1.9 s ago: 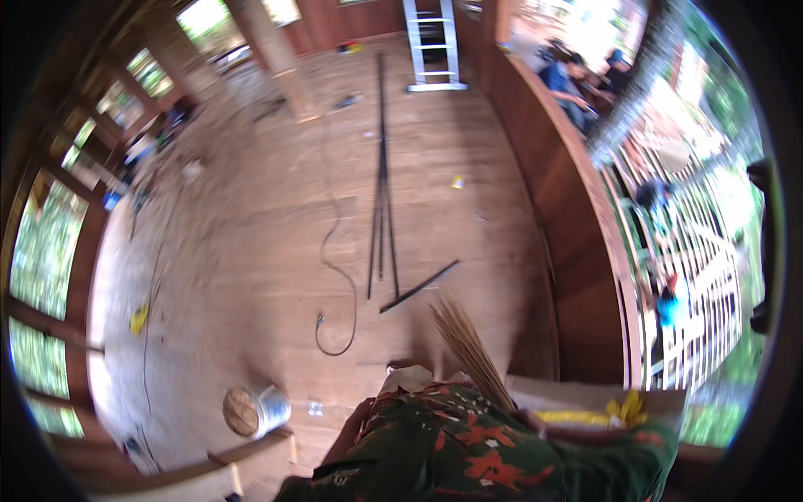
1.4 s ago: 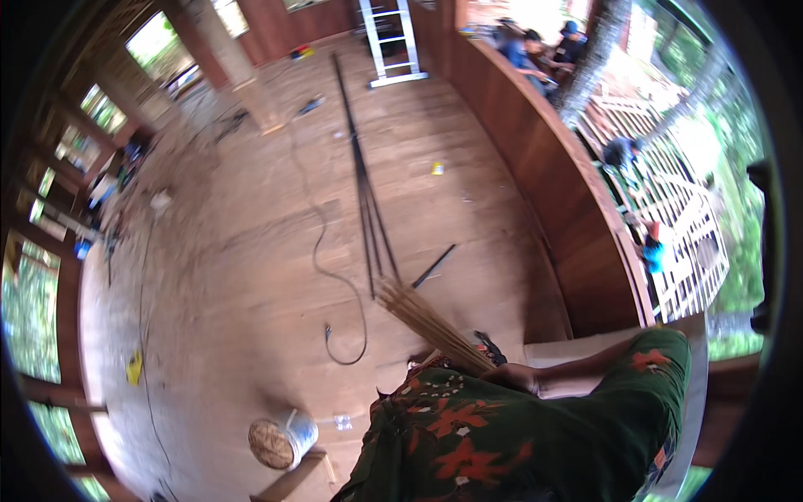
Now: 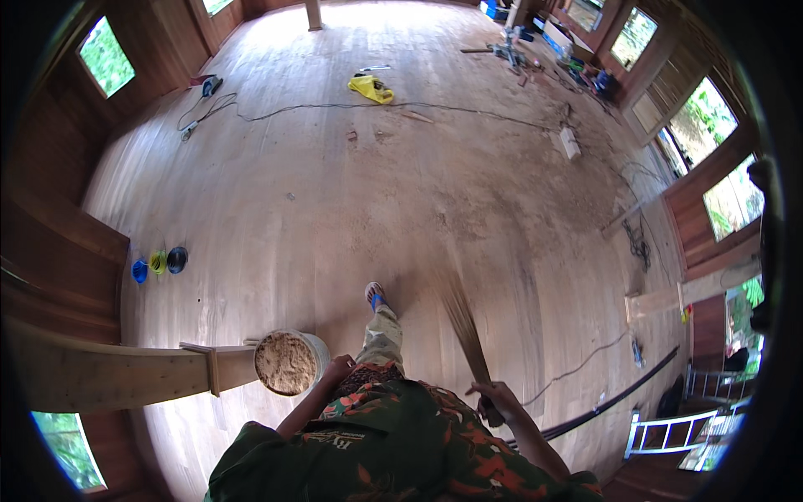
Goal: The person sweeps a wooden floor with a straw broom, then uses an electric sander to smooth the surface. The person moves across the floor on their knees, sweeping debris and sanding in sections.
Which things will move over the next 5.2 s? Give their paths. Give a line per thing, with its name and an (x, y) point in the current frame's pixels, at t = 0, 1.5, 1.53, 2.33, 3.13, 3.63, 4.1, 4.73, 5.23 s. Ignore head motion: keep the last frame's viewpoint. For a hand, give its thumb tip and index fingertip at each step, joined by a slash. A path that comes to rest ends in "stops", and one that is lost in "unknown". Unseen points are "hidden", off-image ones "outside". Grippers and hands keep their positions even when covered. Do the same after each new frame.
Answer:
straw hand broom: (468, 339) (352, 82) (351, 84) (306, 85) (244, 43) (246, 65) (258, 69) (237, 65) (303, 50)
left hand: (359, 366)/(353, 363) (290, 187)/(287, 195) (288, 186)/(285, 194) (230, 100)/(232, 104) (210, 71)/(211, 74) (244, 52)/(246, 52) (252, 55)/(255, 54) (266, 52)/(268, 51) (261, 48)/(265, 45)
right hand: (474, 386)/(469, 397) (358, 93)/(367, 91) (357, 95)/(366, 94) (308, 86)/(313, 89) (244, 47)/(249, 45) (242, 70)/(244, 66) (258, 77)/(259, 73) (243, 72)/(242, 69) (295, 57)/(301, 56)

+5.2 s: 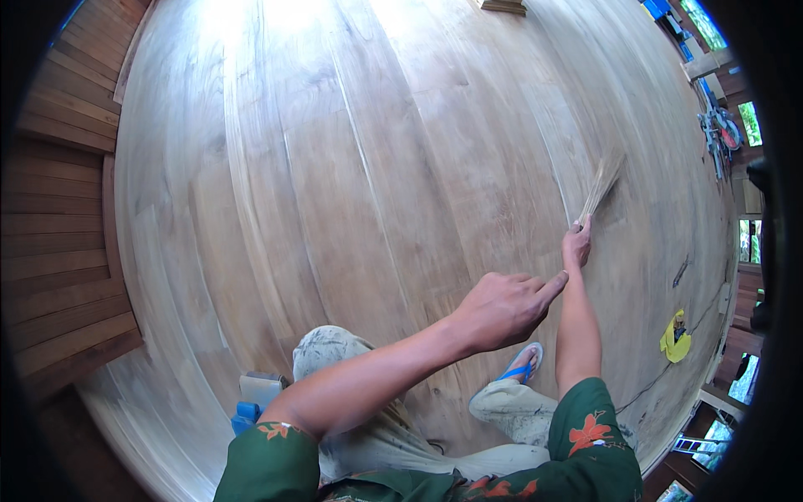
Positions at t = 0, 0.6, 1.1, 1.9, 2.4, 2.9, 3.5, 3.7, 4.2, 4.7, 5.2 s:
straw hand broom: (597, 196) (577, 287) (537, 302) (466, 325) (535, 350) (594, 369) (528, 142) (342, 127) (648, 179) (417, 60) (266, 141)
left hand: (541, 305)/(561, 274) (534, 398)/(555, 383) (544, 397)/(553, 389) (543, 438)/(545, 432) (527, 439)/(535, 435) (573, 333)/(585, 320) (379, 214)/(305, 215) (368, 232)/(301, 233) (384, 248)/(306, 243) (387, 249)/(308, 245) (395, 235)/(323, 247)
right hand: (570, 220)/(582, 213) (535, 340)/(549, 327) (443, 366)/(439, 360) (481, 394)/(496, 379) (440, 398)/(454, 380) (544, 387)/(562, 391) (513, 235)/(529, 204) (424, 216)/(408, 185) (624, 191)/(634, 189) (469, 132)/(467, 110) (372, 199)/(353, 172)

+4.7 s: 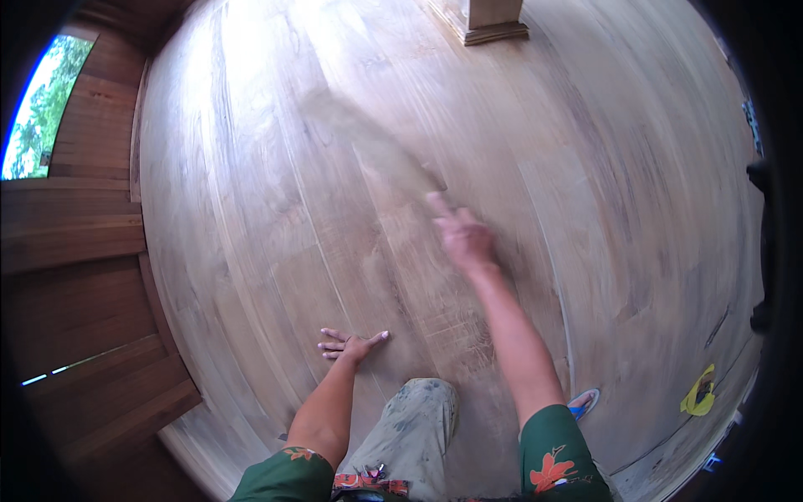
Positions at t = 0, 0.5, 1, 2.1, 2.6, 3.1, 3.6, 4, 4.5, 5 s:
straw hand broom: (383, 153) (261, 273) (387, 71) (506, 260) (682, 365) (544, 318) (558, 326) (667, 377) (618, 400) (614, 405)
left hand: (387, 335)/(321, 333) (395, 320)/(336, 331) (408, 332)/(339, 333) (381, 325)/(325, 323) (385, 302)/(318, 304) (351, 295)/(293, 303) (337, 293)/(321, 302) (343, 294)/(306, 296) (570, 350)/(592, 323) (626, 291)/(643, 267)
right hand: (451, 226)/(445, 203) (355, 314)/(334, 298) (381, 144)/(390, 119) (534, 355)/(537, 336) (649, 410)/(677, 393) (564, 396)/(570, 379) (564, 394)/(575, 376) (625, 408)/(643, 402) (557, 445)/(578, 440) (550, 459)/(570, 451)

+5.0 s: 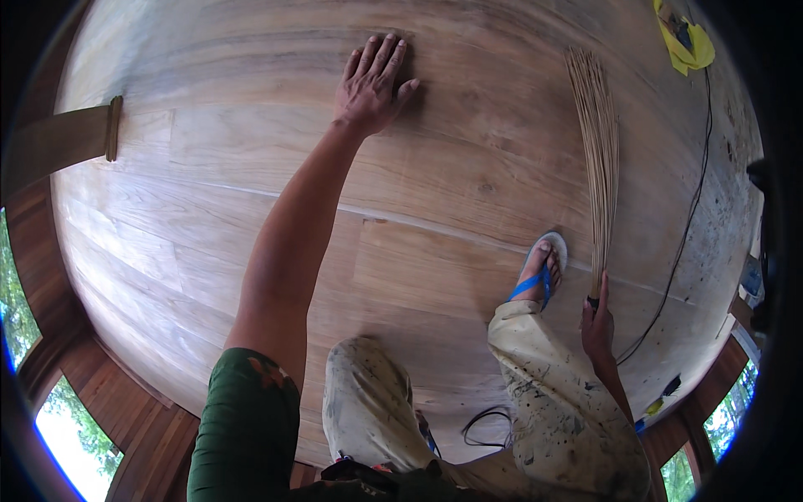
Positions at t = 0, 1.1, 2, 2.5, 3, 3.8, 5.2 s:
straw hand broom: (602, 176) (601, 171) (605, 181) (606, 184) (598, 171) (455, 238) (522, 143)
left hand: (417, 82)/(399, 39) (422, 157)/(392, 115) (396, 254)/(370, 215) (459, 283)/(450, 237) (325, 318)/(279, 298) (288, 317)/(260, 298) outside
right hand: (587, 304)/(605, 274) (581, 296)/(602, 265) (588, 300)/(606, 270) (588, 302)/(606, 273) (592, 294)/(611, 270) (558, 351)/(575, 336) (563, 233)/(567, 206)

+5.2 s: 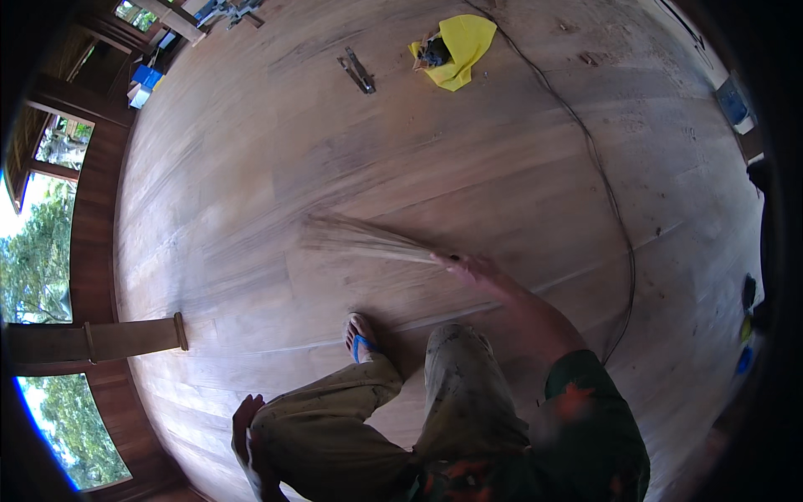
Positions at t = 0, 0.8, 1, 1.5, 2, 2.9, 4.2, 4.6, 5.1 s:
straw hand broom: (383, 243) (446, 146) (499, 115) (408, 163) (395, 118) (353, 143) (392, 143) (358, 290) (546, 185)
yellow bag with tools: (453, 50) (453, 50) (455, 45) (477, 15) stops
left hand: (251, 425)/(251, 402) (282, 392)/(277, 371) (287, 394)/(279, 373) unknown
right hand: (455, 272)/(440, 255) (476, 207)/(475, 184) (529, 170)/(533, 149) (429, 233)/(433, 210) (429, 162)/(422, 142) (377, 200)/(375, 178) (416, 193)/(412, 171) (425, 294)/(404, 289) (557, 257)/(558, 228)

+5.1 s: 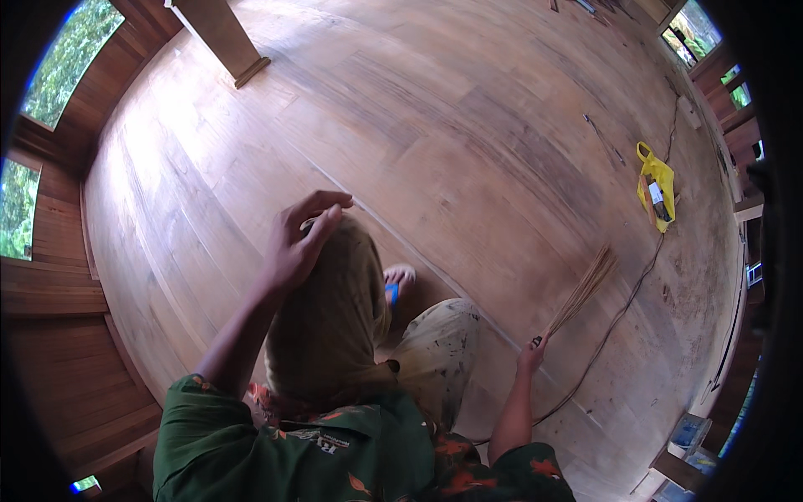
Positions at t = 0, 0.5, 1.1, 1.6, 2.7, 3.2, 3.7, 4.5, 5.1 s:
straw hand broom: (575, 302) (560, 327) hidden hidden hidden hidden hidden (390, 143) hidden
black sander power cord: hidden hidden hidden (268, 434) (268, 434) (268, 434) (383, 421) (403, 468) (403, 468)
left hand: (334, 218)/(342, 208) (287, 211)/(263, 214) (290, 209)/(264, 210) (298, 208)/(269, 207) (350, 369)/(334, 383) (442, 430)/(444, 442) (429, 397)/(422, 402) (401, 339)/(382, 352) (426, 395)/(414, 403)
right hand: (531, 344)/(551, 330) (546, 363)/(559, 356) (392, 242)/(384, 210) (375, 225)/(368, 198) (397, 196)/(390, 176) (572, 210)/(583, 207) (554, 238)/(561, 238) (423, 151)/(411, 136) (394, 181)/(386, 166)

